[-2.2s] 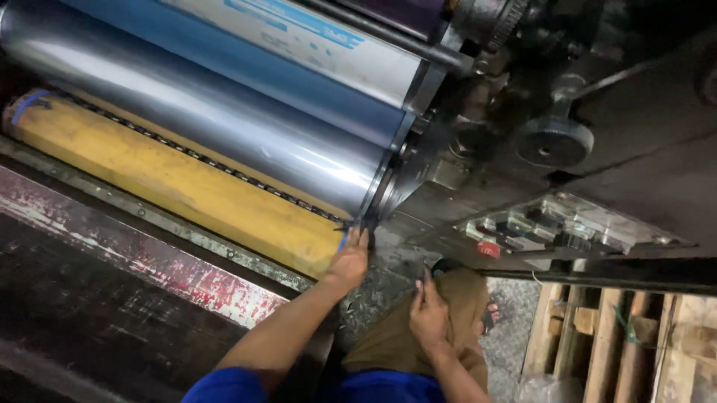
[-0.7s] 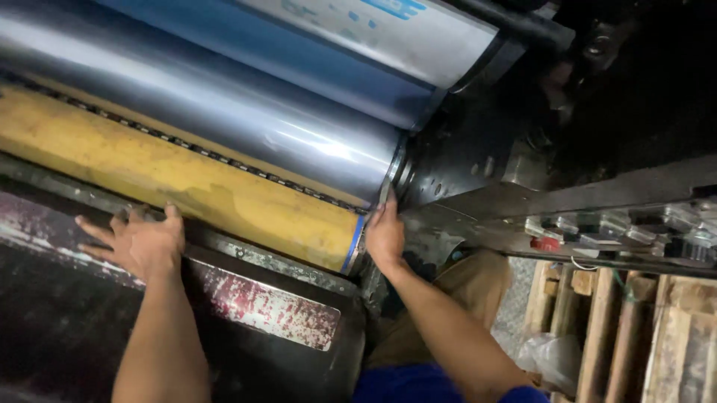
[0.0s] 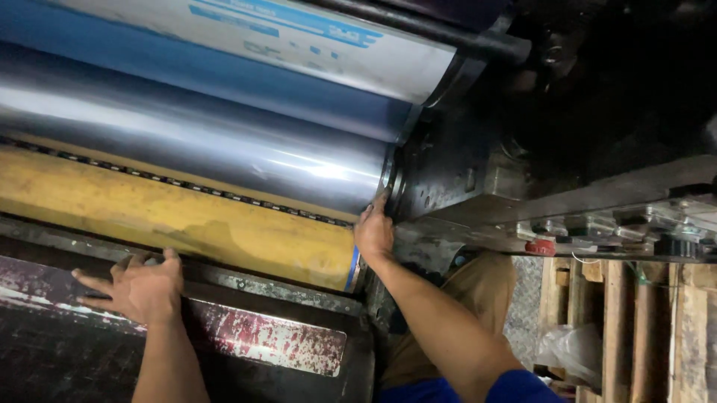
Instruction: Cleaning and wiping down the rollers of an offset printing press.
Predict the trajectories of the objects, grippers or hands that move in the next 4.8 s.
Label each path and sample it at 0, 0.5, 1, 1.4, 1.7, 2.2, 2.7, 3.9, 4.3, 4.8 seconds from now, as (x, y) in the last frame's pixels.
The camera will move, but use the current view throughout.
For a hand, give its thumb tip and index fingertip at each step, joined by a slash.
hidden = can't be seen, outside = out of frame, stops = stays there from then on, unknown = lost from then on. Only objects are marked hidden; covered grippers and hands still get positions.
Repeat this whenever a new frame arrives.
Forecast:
small metal scraper blade: (379, 198) (376, 197) (376, 197) (375, 201) (376, 201) (375, 197) (374, 199) (376, 215) (375, 216) (370, 217)
right hand: (367, 209)/(387, 190) (366, 208)/(387, 186) (365, 205)/(382, 187) (364, 210)/(384, 189) (366, 210)/(385, 190) (366, 209)/(387, 189) (367, 206)/(375, 198) (368, 224)/(391, 203) (364, 225)/(385, 202) (362, 222)/(375, 213)

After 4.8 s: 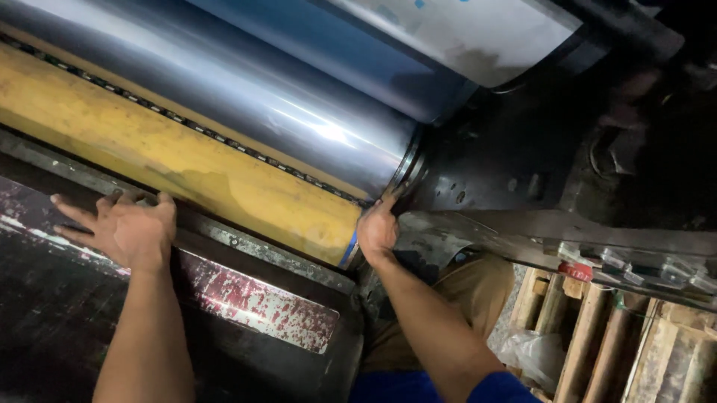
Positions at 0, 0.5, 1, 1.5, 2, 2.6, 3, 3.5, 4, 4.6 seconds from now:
left hand: (160, 197)/(129, 202) (158, 197)/(125, 199) (159, 197)/(125, 203) (157, 197)/(122, 205) (154, 193)/(115, 205) (158, 197)/(122, 214) (157, 195)/(124, 198) stops
right hand: (375, 201)/(390, 195) (373, 200)/(392, 195) (374, 200)/(399, 186) (373, 200)/(401, 191) (377, 206)/(401, 187) (370, 204)/(400, 185) stops

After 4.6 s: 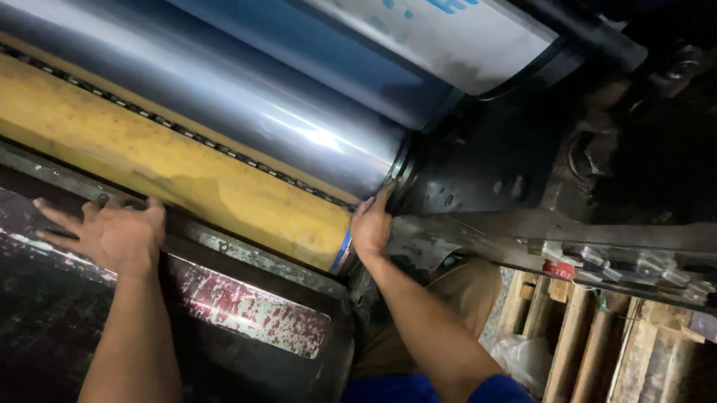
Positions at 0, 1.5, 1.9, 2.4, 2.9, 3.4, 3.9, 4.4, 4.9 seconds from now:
small metal scraper blade: (383, 189) (392, 185) (386, 184) (385, 196) (384, 189) (383, 198) (370, 219) (369, 209) (363, 211)
right hand: (368, 198)/(392, 181) (368, 196)/(405, 180) (368, 195)/(401, 177) (369, 203)/(399, 182) (365, 202)/(396, 184) (365, 206)/(398, 187) (369, 226)/(371, 224) (369, 208)/(361, 215) (364, 202)/(359, 208)

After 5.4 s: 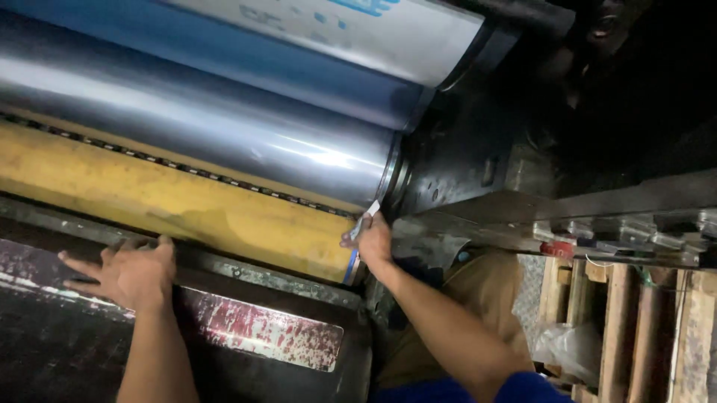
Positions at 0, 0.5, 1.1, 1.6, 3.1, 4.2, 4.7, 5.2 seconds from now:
small metal scraper blade: (366, 217) (367, 209) (370, 203) (374, 195) (381, 193) (377, 195) (381, 184) (378, 195)
left hand: (161, 234)/(132, 257) (166, 223)/(130, 234) (161, 233)/(140, 253) (159, 233)/(129, 244) (166, 228)/(132, 240) (157, 230)/(136, 252) (158, 235)/(130, 258) (156, 230)/(123, 249)
right hand: (365, 209)/(362, 210) (368, 200)/(361, 202) (369, 205)/(362, 210) (370, 199)/(365, 205) (375, 189)/(367, 191) (373, 185)/(372, 189) (377, 189)/(373, 193) (373, 199)/(375, 203)

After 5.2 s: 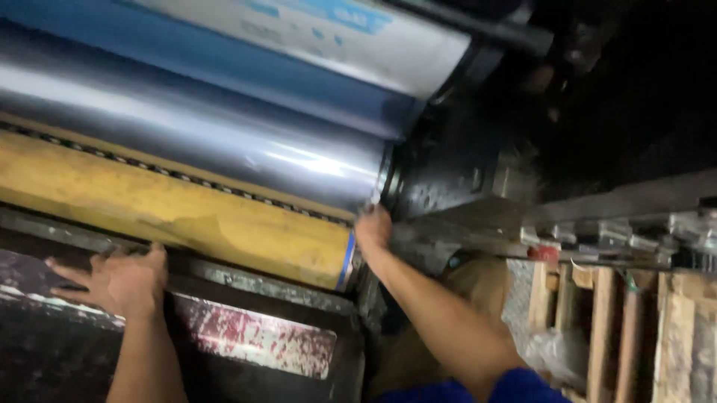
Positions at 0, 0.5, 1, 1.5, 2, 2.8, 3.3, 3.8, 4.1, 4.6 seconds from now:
right hand: (367, 206)/(369, 210) (364, 215)/(364, 219) (366, 218)/(365, 220) (367, 221)/(364, 216) (364, 222)/(364, 223) (364, 214)/(363, 217) (361, 212)/(361, 213) (363, 220)/(371, 221) stops

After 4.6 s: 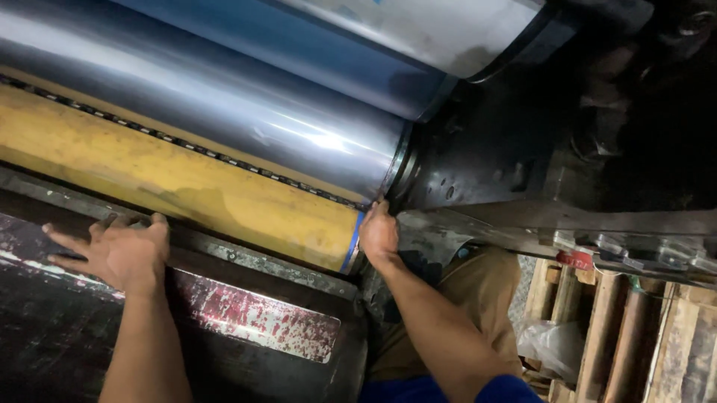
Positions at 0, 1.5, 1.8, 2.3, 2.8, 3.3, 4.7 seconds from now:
small metal scraper blade: (378, 200) (376, 204) (375, 207) (368, 215) (386, 193) (386, 192) (390, 188)
left hand: (153, 218)/(124, 224) (154, 217)/(125, 235) (155, 217)/(120, 230) (152, 214)/(124, 231) (156, 216)/(129, 229) (157, 215)/(127, 221) (160, 222)/(133, 240)
right hand: (371, 205)/(376, 209) (368, 211)/(375, 213) (365, 214)/(370, 211) (367, 220)/(371, 221) (374, 206)/(397, 183) (372, 202)/(398, 181) (379, 200)/(393, 181)

